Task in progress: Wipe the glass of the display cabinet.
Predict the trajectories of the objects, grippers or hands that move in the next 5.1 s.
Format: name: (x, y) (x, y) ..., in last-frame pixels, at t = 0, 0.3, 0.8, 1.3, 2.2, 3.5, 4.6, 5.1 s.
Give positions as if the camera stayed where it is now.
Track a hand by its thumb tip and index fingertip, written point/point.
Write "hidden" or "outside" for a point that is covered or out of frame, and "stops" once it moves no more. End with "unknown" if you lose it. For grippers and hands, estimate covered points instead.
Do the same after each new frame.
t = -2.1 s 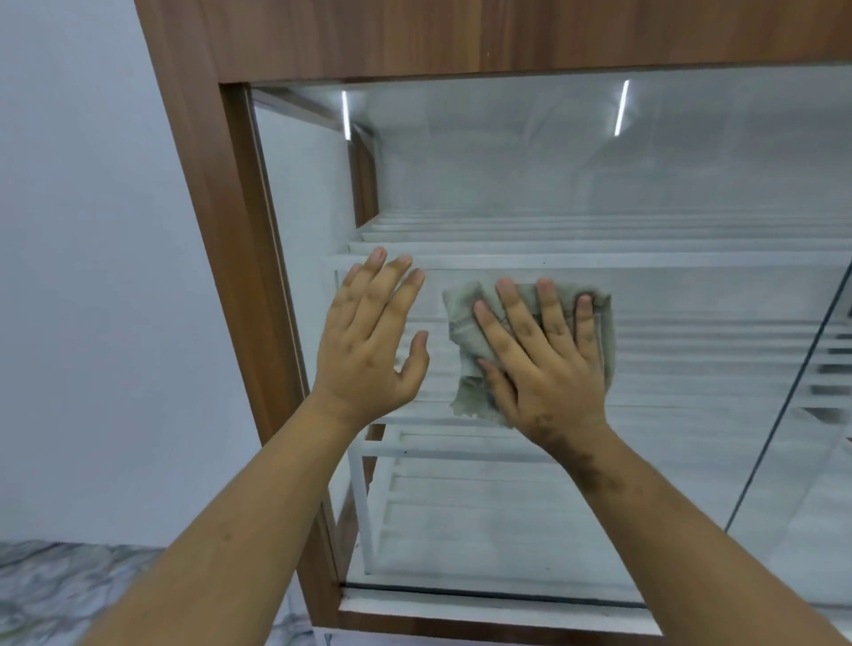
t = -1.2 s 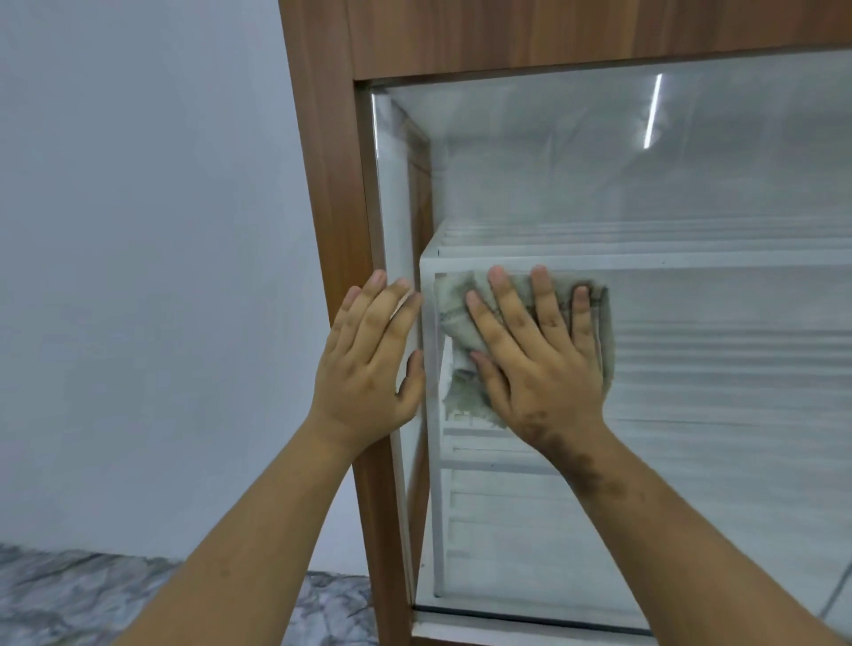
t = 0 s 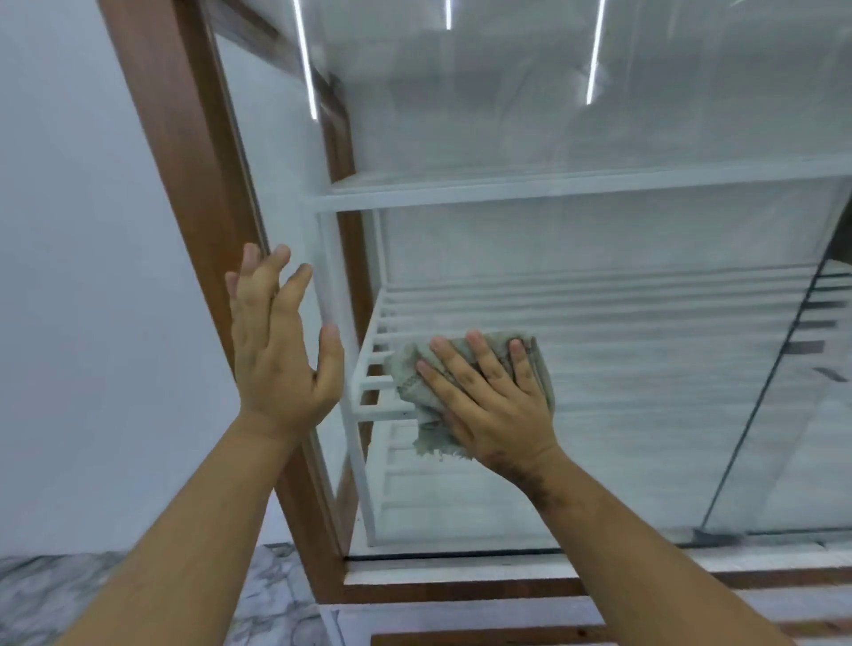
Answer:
gray-green cleaning cloth: (471, 390) (727, 342) (747, 354) (762, 361) (572, 370) (447, 279) (743, 409) (738, 399)
left hand: (322, 316)/(302, 265) (528, 351)/(523, 305) (584, 337)/(578, 289) (583, 337)/(578, 287) (472, 352)/(469, 297) (288, 380)/(260, 328) (550, 423)/(542, 381) (586, 397)/(571, 346)
right hand: (445, 393)/(430, 350) (692, 329)/(715, 279) (693, 357)/(711, 306) (708, 361)/(719, 312) (536, 372)/(532, 324) (401, 271)/(414, 213) (699, 398)/(719, 355) (709, 386)/(724, 338)

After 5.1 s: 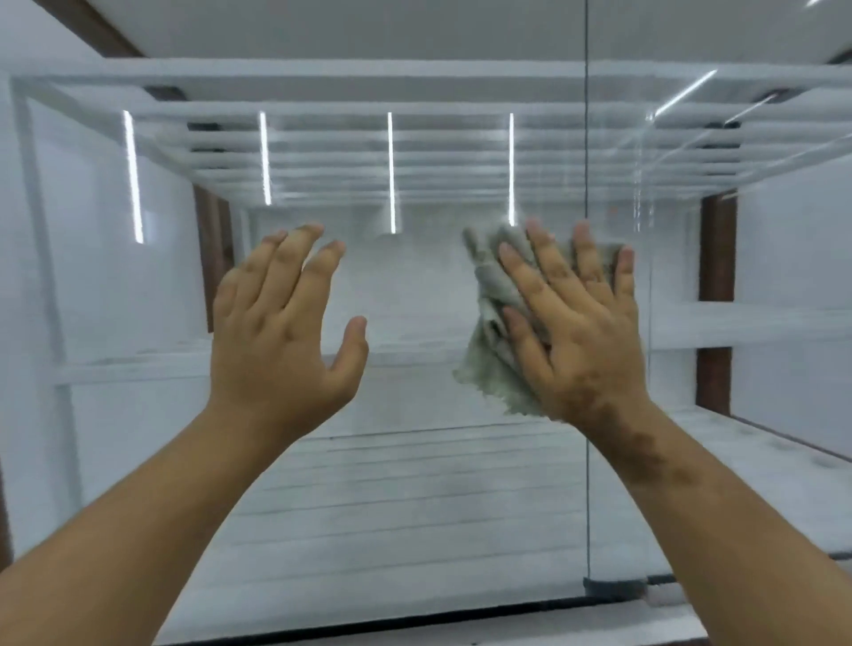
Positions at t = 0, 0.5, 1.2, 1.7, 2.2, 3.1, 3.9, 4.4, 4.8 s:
gray-green cleaning cloth: (543, 317) (578, 355) (522, 289) (413, 325) (358, 394) (191, 277) (67, 260) (74, 445) (396, 522)
left hand: (353, 316)/(329, 247) (361, 326)/(336, 252) (330, 324)/(313, 240) (181, 367)/(161, 285) (181, 371)/(157, 286) (1, 390)/outside outside outside (248, 512)/(241, 436)
right hand: (506, 302)/(508, 239) (544, 341)/(540, 270) (483, 260)/(491, 186) (364, 312)/(364, 236) (318, 399)/(303, 327) (89, 257)/(110, 166) outside outside (353, 525)/(357, 443)

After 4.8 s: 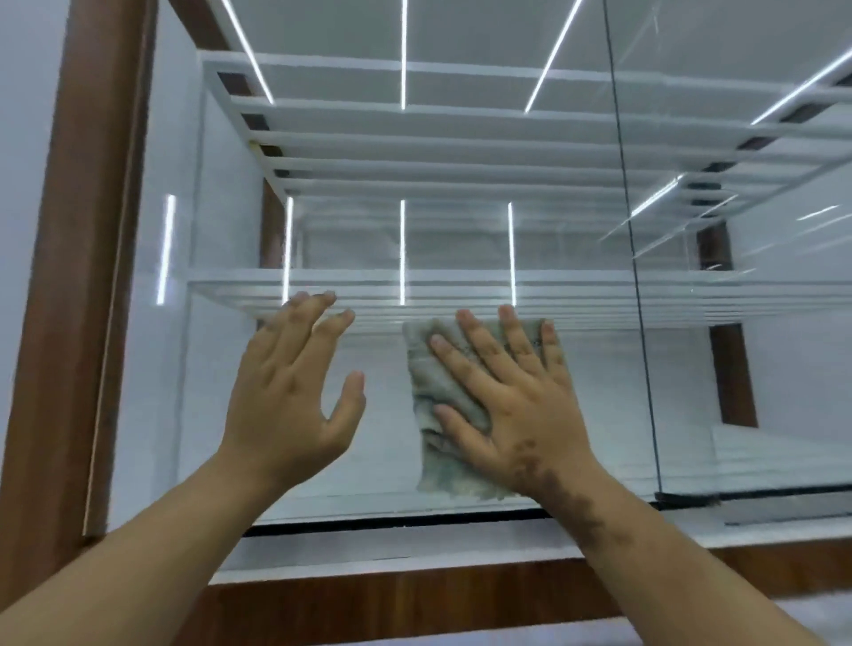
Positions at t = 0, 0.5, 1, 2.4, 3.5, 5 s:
gray-green cleaning cloth: (482, 405) (538, 323) (537, 305) (375, 389) (407, 458) (472, 386)
left hand: (356, 373)/(349, 316) (402, 378)/(385, 317) (398, 377)/(385, 316) (129, 398)/(116, 325) (303, 462)/(290, 404) (259, 474)/(241, 417)
right hand: (442, 407)/(444, 335) (490, 319)/(488, 256) (480, 293)/(483, 231) (325, 380)/(330, 313) (357, 463)/(360, 384) (414, 372)/(428, 300)

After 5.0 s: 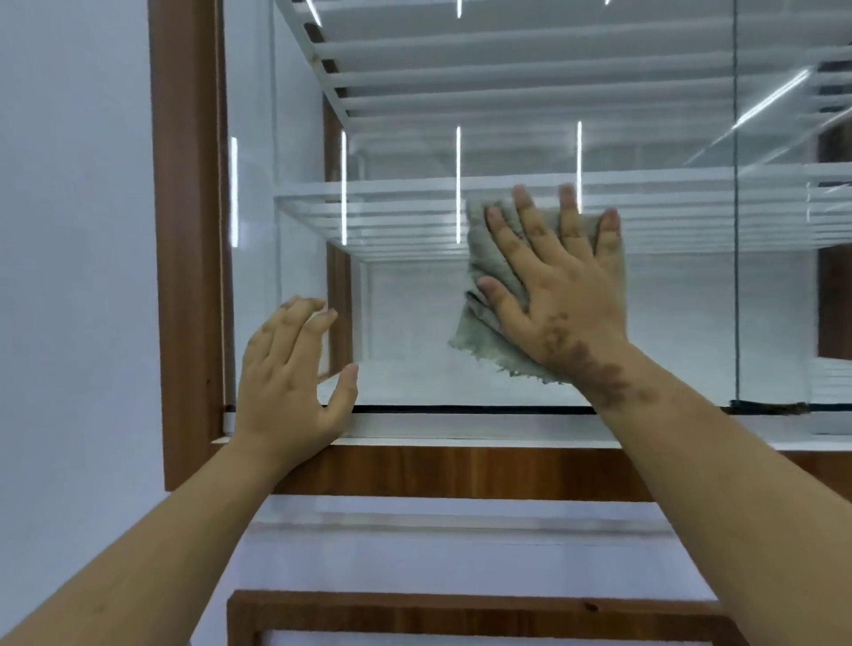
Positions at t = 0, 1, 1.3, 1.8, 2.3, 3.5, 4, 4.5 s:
gray-green cleaning cloth: (543, 289) (393, 232) (291, 306) (490, 352) (673, 326) outside outside (55, 163)
left hand: (350, 363)/(331, 317) (204, 370)/(185, 315) (183, 364)/(183, 315) (305, 370)/(294, 319) (463, 342)/(452, 291) unknown
right hand: (486, 276)/(500, 205) (331, 213)/(350, 152) (225, 312)/(228, 240) (438, 361)/(441, 280) (639, 289)/(656, 234) outside outside (68, 155)/(96, 165)

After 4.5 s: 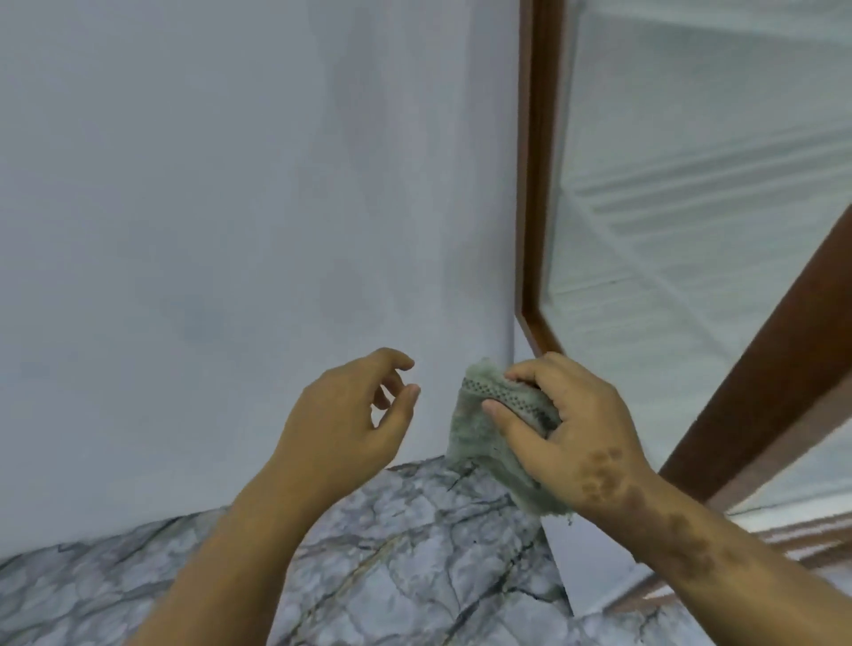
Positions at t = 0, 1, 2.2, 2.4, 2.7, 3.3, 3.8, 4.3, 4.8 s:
gray-green cleaning cloth: (506, 434) outside outside outside outside outside outside outside outside
left hand: (414, 387)/(415, 365) outside outside outside outside outside outside outside outside
right hand: (487, 402)/(502, 383) outside outside outside outside outside outside outside outside

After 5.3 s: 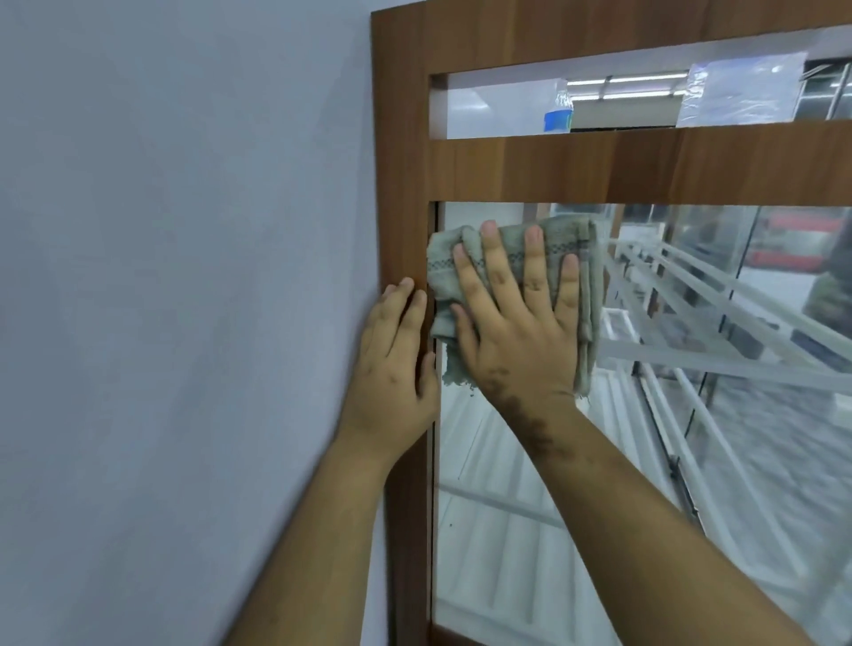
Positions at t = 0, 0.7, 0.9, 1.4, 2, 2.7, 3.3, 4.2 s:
gray-green cleaning cloth: (514, 304) outside (770, 462) (736, 484) (681, 455) (582, 366) (500, 377) (831, 509)
left hand: (423, 349)/(415, 290) (633, 411)/(638, 354) (639, 411)/(643, 358) (613, 411)/(625, 361) (530, 409)/(518, 361) (426, 397)/(416, 344) (415, 399)/(411, 344) (632, 482)/(644, 431)
right hand: (466, 294)/(476, 237) (789, 389)/outside (690, 448)/(728, 385) (663, 472)/(695, 414) (616, 447)/(638, 390) (525, 353)/(548, 297) (454, 371)/(461, 316) (749, 476)/(805, 425)

